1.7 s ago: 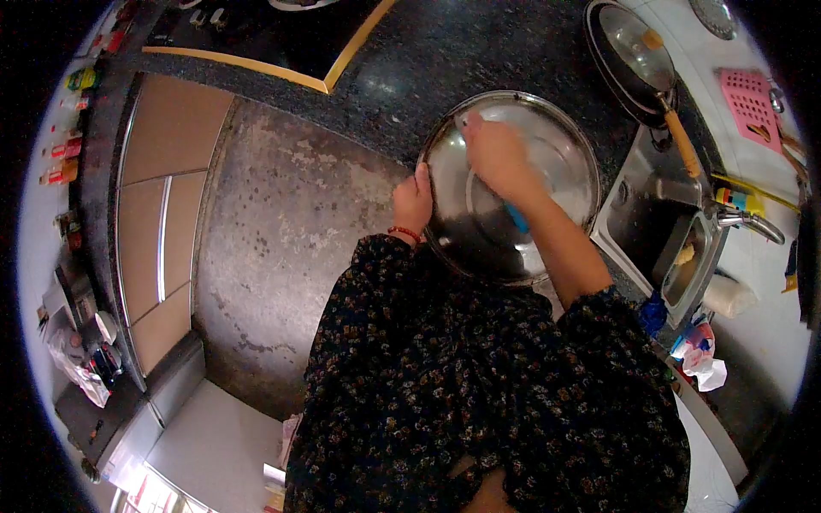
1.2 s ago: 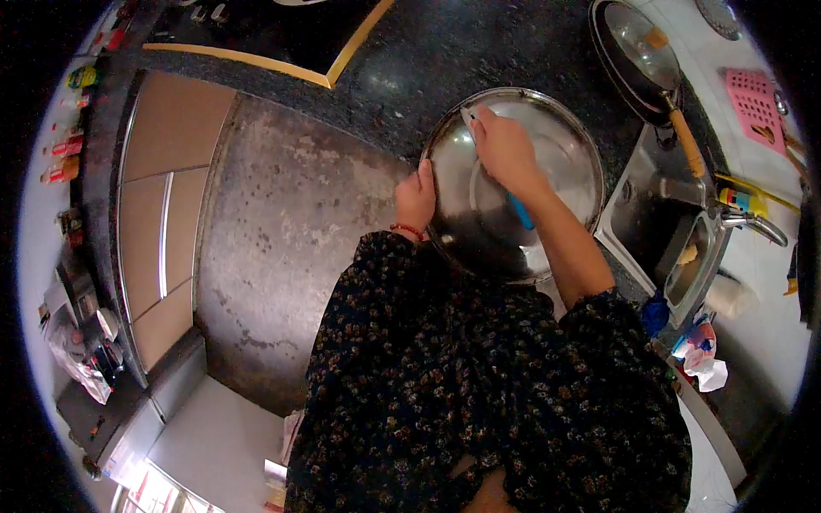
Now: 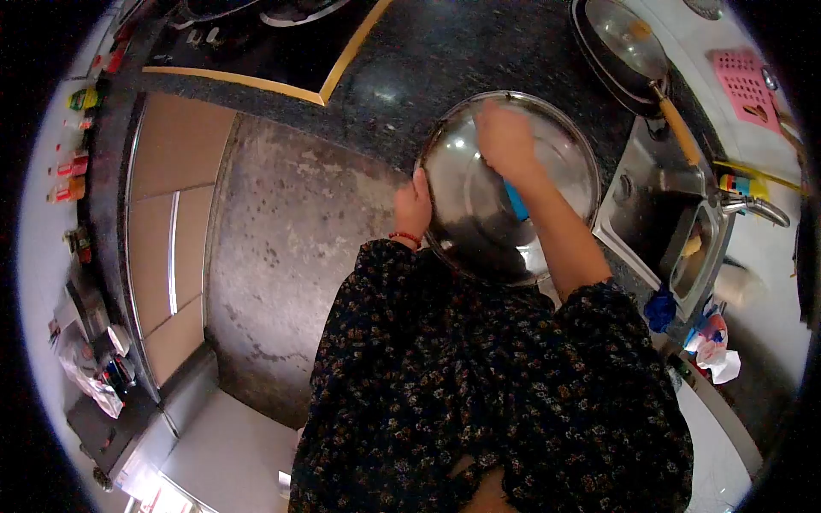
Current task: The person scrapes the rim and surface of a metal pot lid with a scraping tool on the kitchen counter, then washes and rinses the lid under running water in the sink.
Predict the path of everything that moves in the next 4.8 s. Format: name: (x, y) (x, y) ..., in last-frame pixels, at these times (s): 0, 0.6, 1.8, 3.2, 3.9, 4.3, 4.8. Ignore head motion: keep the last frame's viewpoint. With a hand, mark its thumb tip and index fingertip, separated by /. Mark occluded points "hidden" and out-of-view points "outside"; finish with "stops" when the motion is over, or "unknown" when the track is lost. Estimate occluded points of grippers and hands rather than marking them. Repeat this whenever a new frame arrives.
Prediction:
large steel pot lid with black knob: (509, 187) (509, 186) (499, 183) (540, 186) (537, 187) (538, 182) (536, 178)
knife with blue handle: (502, 167) (499, 164) (537, 170) (567, 226) (563, 227) (570, 222) (569, 220)
left hand: (421, 170)/(424, 192) (422, 168)/(422, 198) (401, 168)/(434, 170) (447, 161)/(472, 194) (452, 161)/(470, 190) (449, 152)/(477, 179) (443, 147)/(479, 175)
right hand: (481, 117)/(489, 116) (477, 119)/(484, 116) (515, 133)/(524, 121) (534, 202)/(526, 162) (525, 204)/(519, 173) (528, 206)/(525, 183) (526, 202)/(521, 181)

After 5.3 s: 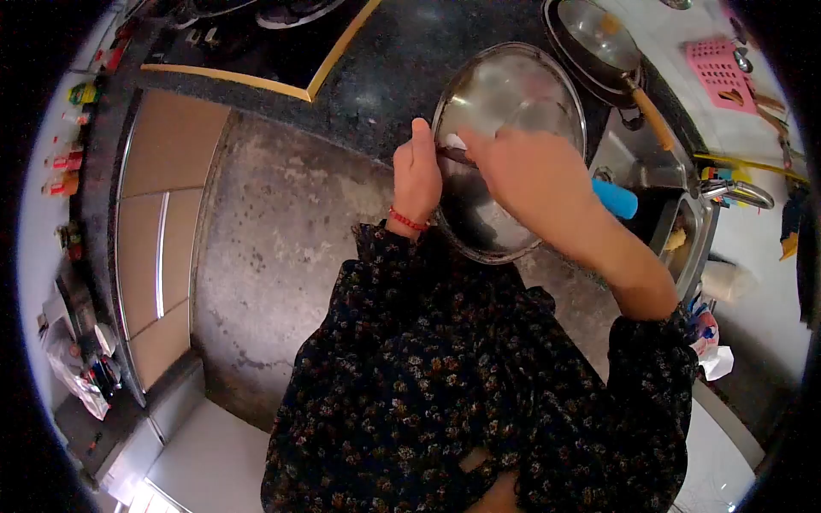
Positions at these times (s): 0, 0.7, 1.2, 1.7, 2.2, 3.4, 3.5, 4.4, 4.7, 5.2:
large steel pot lid with black knob: (508, 151) (515, 165) (496, 157) (482, 155) (482, 154) (484, 155) (484, 155) (484, 157) stops
knife with blue handle: (539, 177) (582, 138) (522, 154) (493, 139) (458, 177) (467, 155) (465, 155) (468, 148) (468, 170) (464, 193)
left hand: (415, 119)/(442, 154) (435, 115)/(440, 153) (386, 120)/(421, 122) (417, 190)/(418, 197) (425, 193)/(433, 208) (424, 189)/(432, 210) (424, 189)/(432, 210) (426, 186)/(433, 205) (421, 182)/(431, 198) (419, 182)/(430, 193)
right hand: (492, 163)/(487, 150) (538, 101)/(531, 79) (510, 140)/(513, 114) (469, 124)/(469, 108) (433, 154)/(416, 132) (433, 135)/(419, 125) (434, 140)/(418, 128) (436, 137)/(422, 126) (434, 160)/(416, 150) (431, 171)/(411, 157)

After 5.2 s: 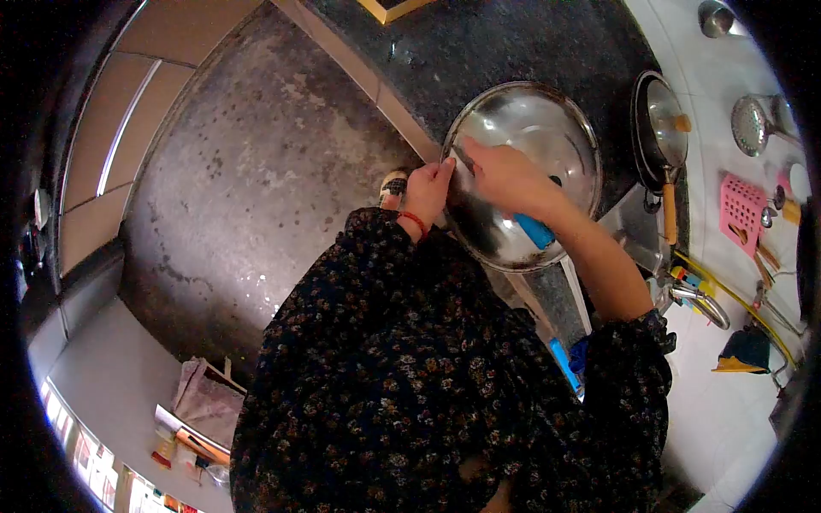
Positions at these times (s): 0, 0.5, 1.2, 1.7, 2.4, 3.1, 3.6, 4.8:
knife with blue handle: (504, 200) (514, 184) (533, 153) (482, 232) (491, 220) (484, 189) (512, 166) (511, 183)
left hand: (449, 162)/(452, 176) (451, 160)/(452, 173) (413, 175)/(434, 188) (420, 170)/(441, 180) (432, 157)/(452, 169) (435, 157)/(450, 174) (449, 161)/(459, 170) (458, 167)/(461, 169)
right hand: (484, 163)/(467, 138) (495, 154)/(483, 135) (519, 118)/(516, 95) (467, 208)/(455, 170) (477, 185)/(472, 149) (480, 155)/(492, 117) (499, 135)/(493, 111) (496, 146)/(480, 121)

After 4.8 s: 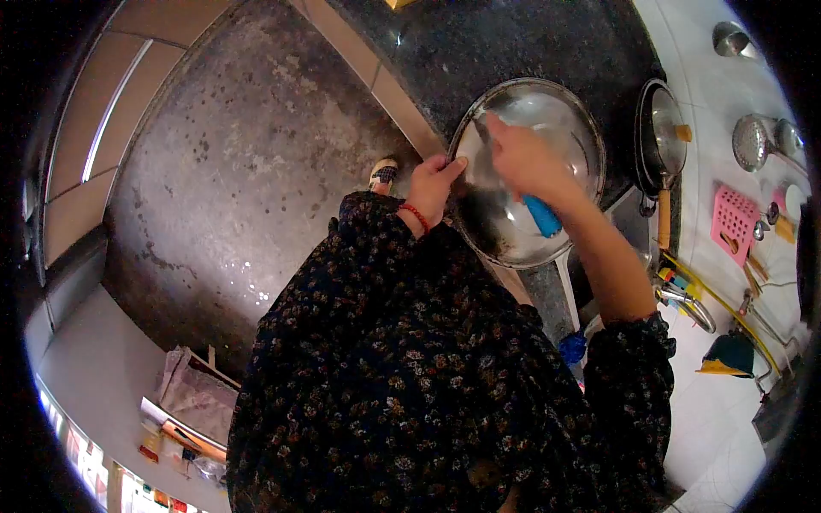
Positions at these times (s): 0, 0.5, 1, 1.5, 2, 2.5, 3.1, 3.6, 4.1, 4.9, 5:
knife with blue handle: (517, 181) (534, 164) (528, 170) (521, 174) (520, 182) (529, 171) (525, 182) (522, 178) (527, 179) (530, 176) (514, 192)
right hand: (505, 143)/(488, 116) (509, 137)/(494, 113) (512, 137)/(499, 112) (508, 144)/(494, 118) (504, 151)/(487, 126) (514, 143)/(499, 119) (510, 151)/(498, 129) (511, 142)/(500, 112) (514, 143)/(505, 120) (515, 146)/(505, 119) (503, 155)/(490, 127)

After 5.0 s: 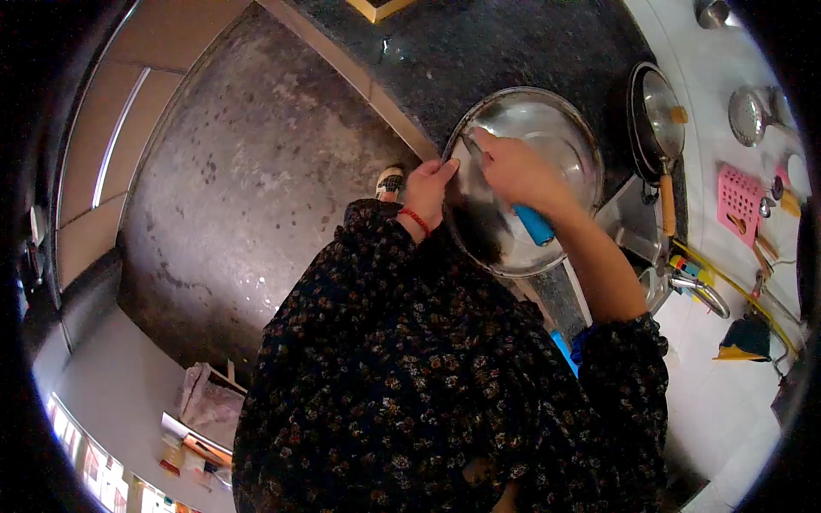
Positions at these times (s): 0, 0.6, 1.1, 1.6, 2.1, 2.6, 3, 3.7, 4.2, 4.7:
large steel pot lid with black knob: (523, 181) (523, 181) (524, 176) (525, 175) (527, 177) (528, 177) (526, 177) (515, 171) (511, 167) (517, 164)
knife with blue handle: (507, 191) (513, 182) (501, 202) (496, 210) (499, 209) (506, 199) (497, 214) (532, 175) (497, 167) (483, 199)
left hand: (453, 160)/(456, 166) (455, 159)/(456, 165) (454, 159)/(455, 166) (453, 160)/(453, 165) (453, 160)/(458, 165) (455, 159)/(459, 164) (453, 159)/(457, 164) (429, 163)/(437, 175) (415, 158)/(430, 164) (424, 145)/(443, 153)
right hand: (491, 156)/(477, 129) (497, 144)/(486, 114) (486, 163)/(480, 131) (484, 175)/(479, 144) (486, 181)/(480, 146) (495, 164)/(490, 128) (488, 190)/(476, 151) (525, 140)/(519, 110) (485, 137)/(476, 100) (474, 174)/(469, 132)

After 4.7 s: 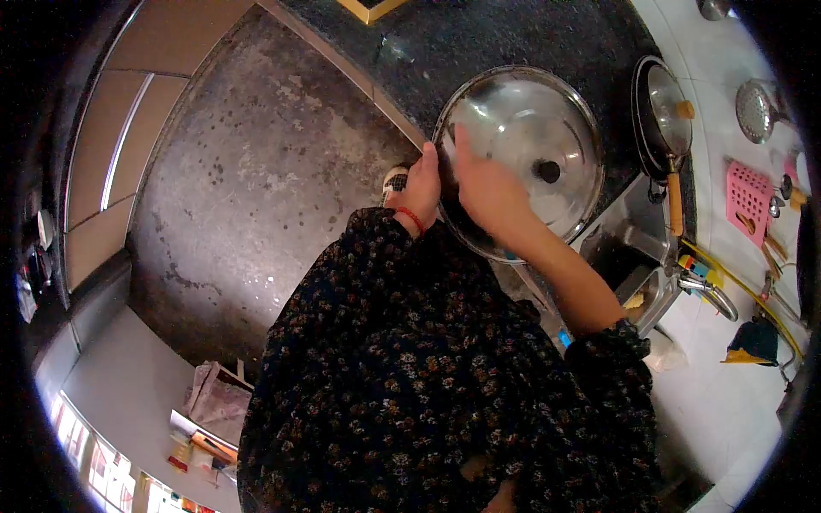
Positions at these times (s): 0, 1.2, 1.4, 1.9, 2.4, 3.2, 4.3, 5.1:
knife with blue handle: (481, 200) (467, 204) (475, 194) (511, 142) (480, 231) (485, 184) (482, 229) (474, 206)
left hand: (423, 146)/(444, 153) (427, 141)/(446, 153) (425, 141)/(444, 154) (446, 196)/(453, 202) (448, 194)/(447, 204) (453, 187)/(455, 190) (453, 177)/(457, 177) (455, 178)/(458, 174)
right hand: (472, 175)/(466, 132) (459, 174)/(466, 132) (467, 164)/(473, 120) (506, 107)/(507, 88) (464, 214)/(463, 169) (475, 150)/(470, 108) (471, 205)/(464, 159) (464, 178)/(469, 134)

